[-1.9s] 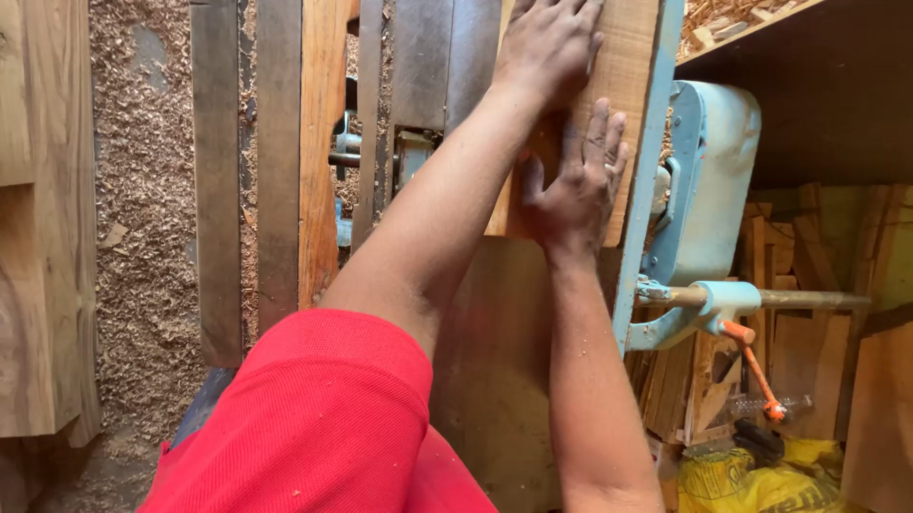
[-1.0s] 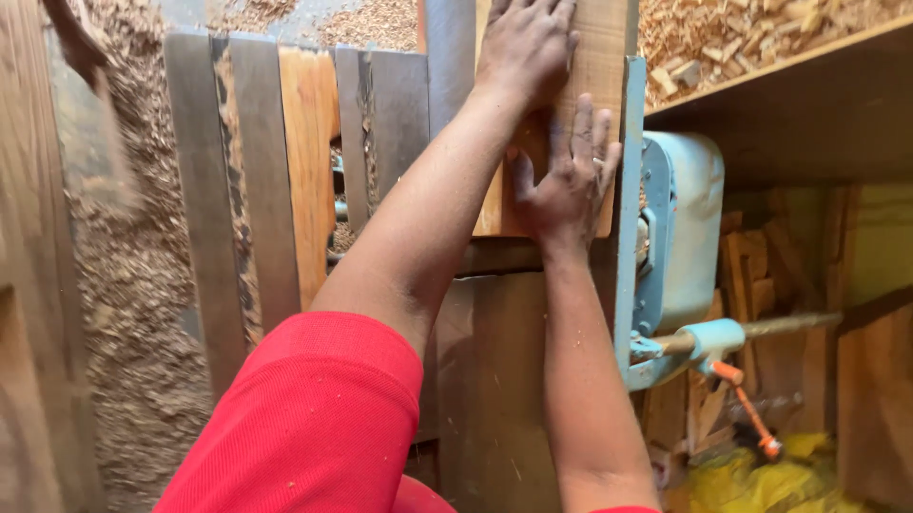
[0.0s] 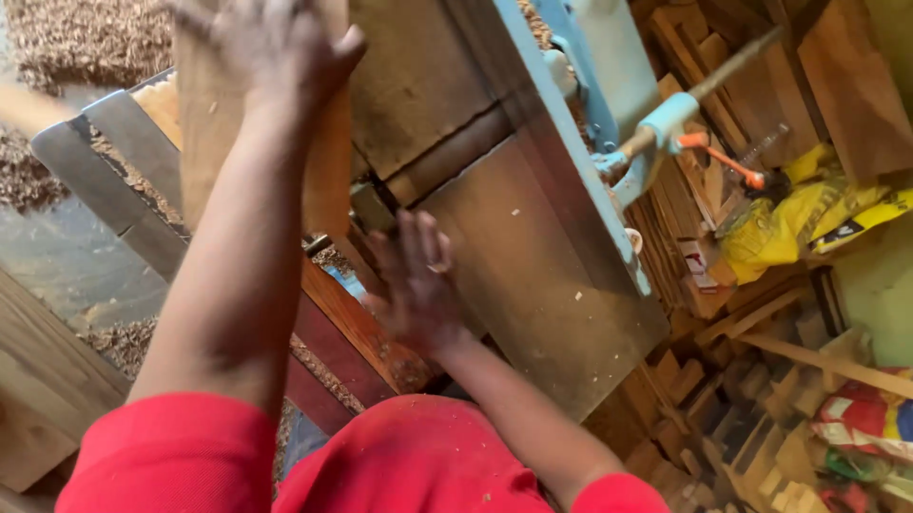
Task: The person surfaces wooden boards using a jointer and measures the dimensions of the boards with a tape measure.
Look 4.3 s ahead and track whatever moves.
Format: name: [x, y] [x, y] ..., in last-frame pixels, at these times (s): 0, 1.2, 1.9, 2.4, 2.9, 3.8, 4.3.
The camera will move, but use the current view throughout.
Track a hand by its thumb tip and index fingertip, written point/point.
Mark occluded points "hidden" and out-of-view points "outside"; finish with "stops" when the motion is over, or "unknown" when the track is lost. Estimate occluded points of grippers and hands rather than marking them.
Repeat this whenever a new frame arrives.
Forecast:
thick wooden board: [264, 93] [392, 472] [393, 427] [401, 492] [414, 492] [600, 466] [606, 415]
left hand: [356, 35]/[304, 3] [444, 502]/[401, 499] outside outside outside outside/[599, 491] [626, 429]/[602, 409]
right hand: [361, 296]/[380, 233] [498, 502]/[492, 458] [452, 486]/[430, 488] outside [505, 492]/[483, 484] [653, 469]/[635, 456] [647, 446]/[630, 428]

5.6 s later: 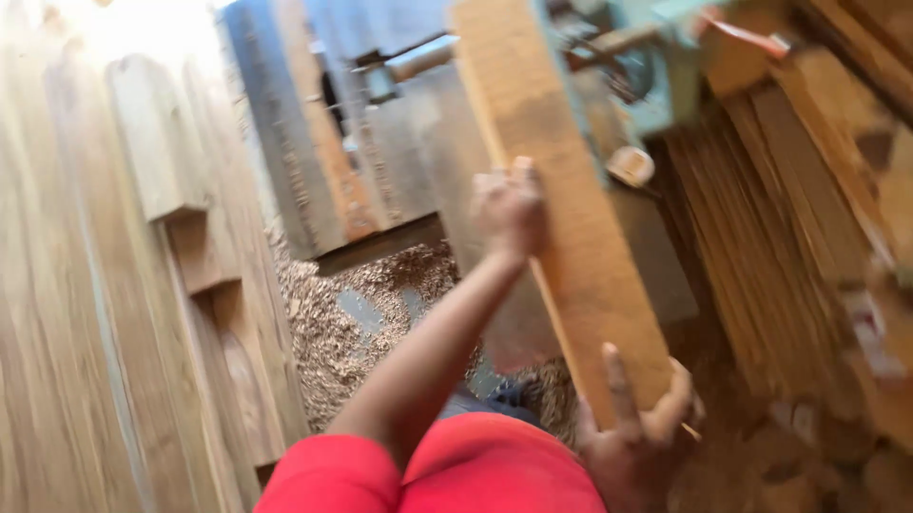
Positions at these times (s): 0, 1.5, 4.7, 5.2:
thick wooden board: [559, 207] [524, 137] outside outside
left hand: [528, 165]/[522, 173] [573, 89]/[536, 19] unknown
right hand: [584, 400]/[609, 348] [553, 310]/[566, 254] [457, 40]/outside [443, 20]/outside

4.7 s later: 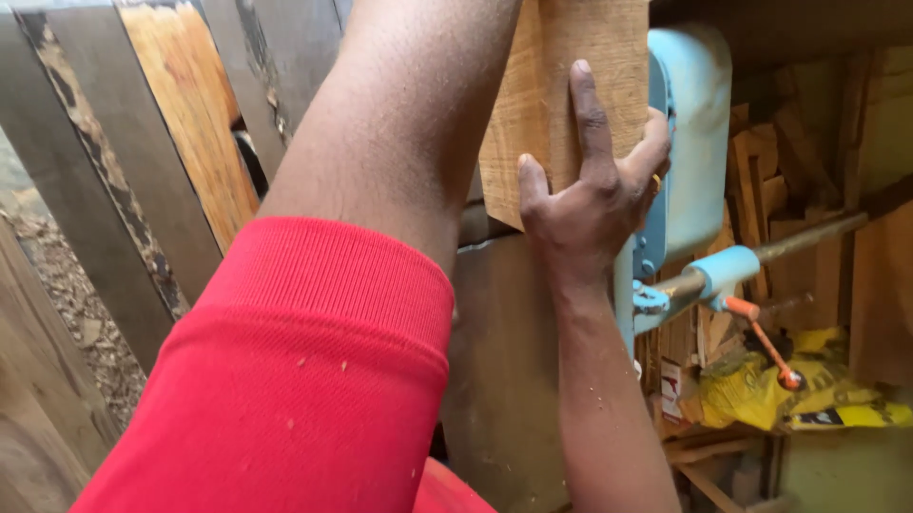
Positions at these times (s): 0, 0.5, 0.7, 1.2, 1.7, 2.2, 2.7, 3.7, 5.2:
thick wooden board: [564, 50] [563, 3] [528, 42] [467, 145] [485, 267] [433, 393] outside [575, 500] [669, 495]
right hand: [527, 165]/[583, 70] [514, 131]/[587, 12] [428, 191]/[496, 86] [434, 508]/[431, 457] outside/[507, 504] outside/[430, 452] outside outside/[600, 510] outside

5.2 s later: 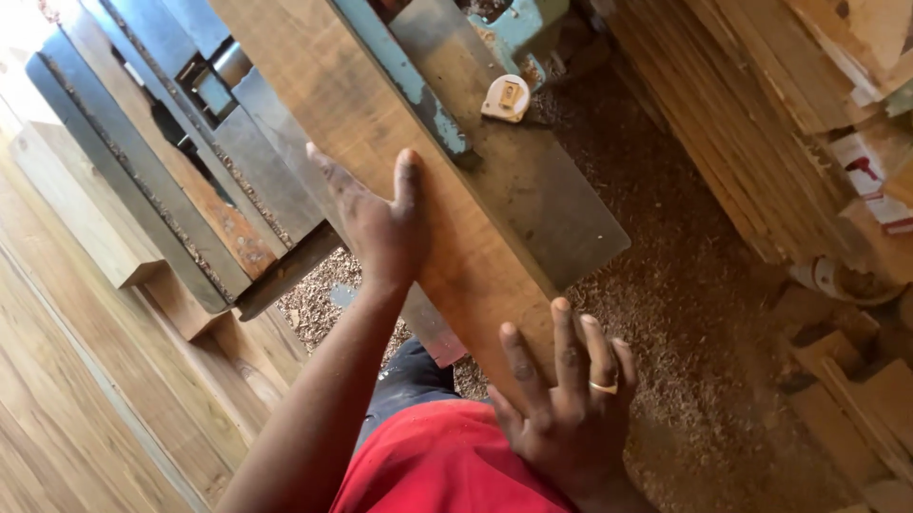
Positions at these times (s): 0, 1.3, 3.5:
thick wooden board: [407, 192] [371, 146] [294, 145]
left hand: [411, 157]/[310, 150] [357, 79]/[269, 91] unknown
right hand: [492, 383]/[511, 320] [431, 308]/[415, 244] [359, 244]/[331, 188]

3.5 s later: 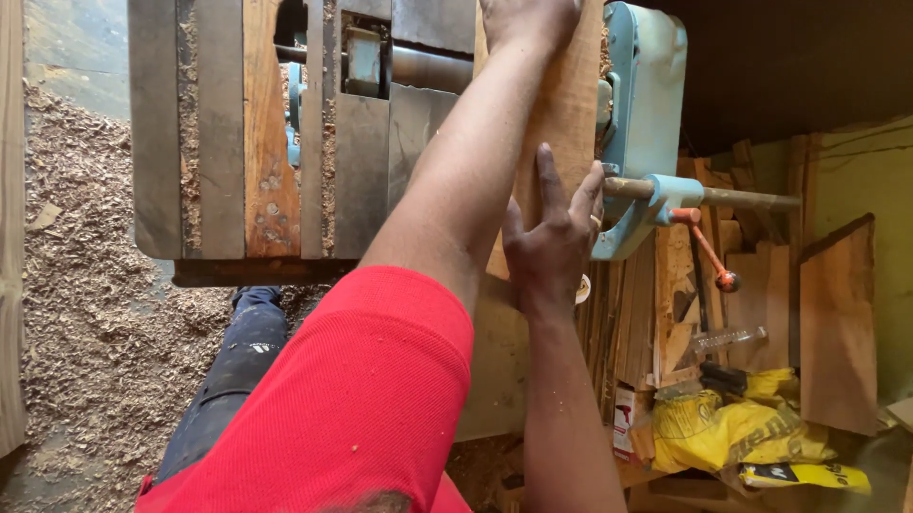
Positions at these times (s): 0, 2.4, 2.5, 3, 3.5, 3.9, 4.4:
thick wooden board: [559, 93] outside outside outside [393, 75] [379, 158] [364, 235]
right hand: [506, 200]/[544, 147] outside outside [405, 196]/[452, 149] [478, 214]/[531, 203] [530, 390]/[577, 397] [403, 408]/[398, 351]

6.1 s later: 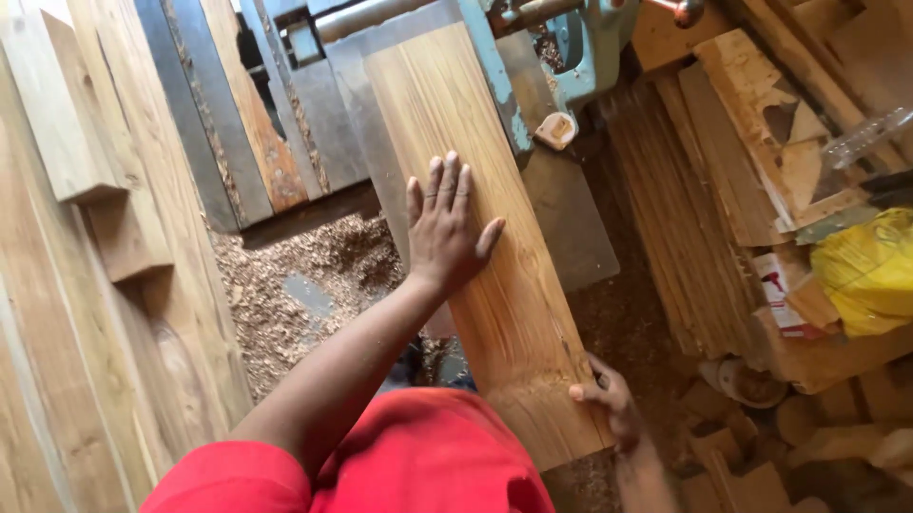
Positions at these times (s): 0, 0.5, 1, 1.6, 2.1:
thick wooden board: [482, 242] [471, 207] [479, 182] [480, 184] [468, 179]
left hand: [499, 221]/[459, 167] [484, 179]/[451, 123] [484, 162]/[457, 105] [475, 149]/[450, 93] [475, 133]/[451, 78]
right hand: [579, 387]/[560, 352] [579, 338]/[563, 314] [620, 354]/[599, 353] [614, 362]/[598, 370] [613, 350]/[595, 362]

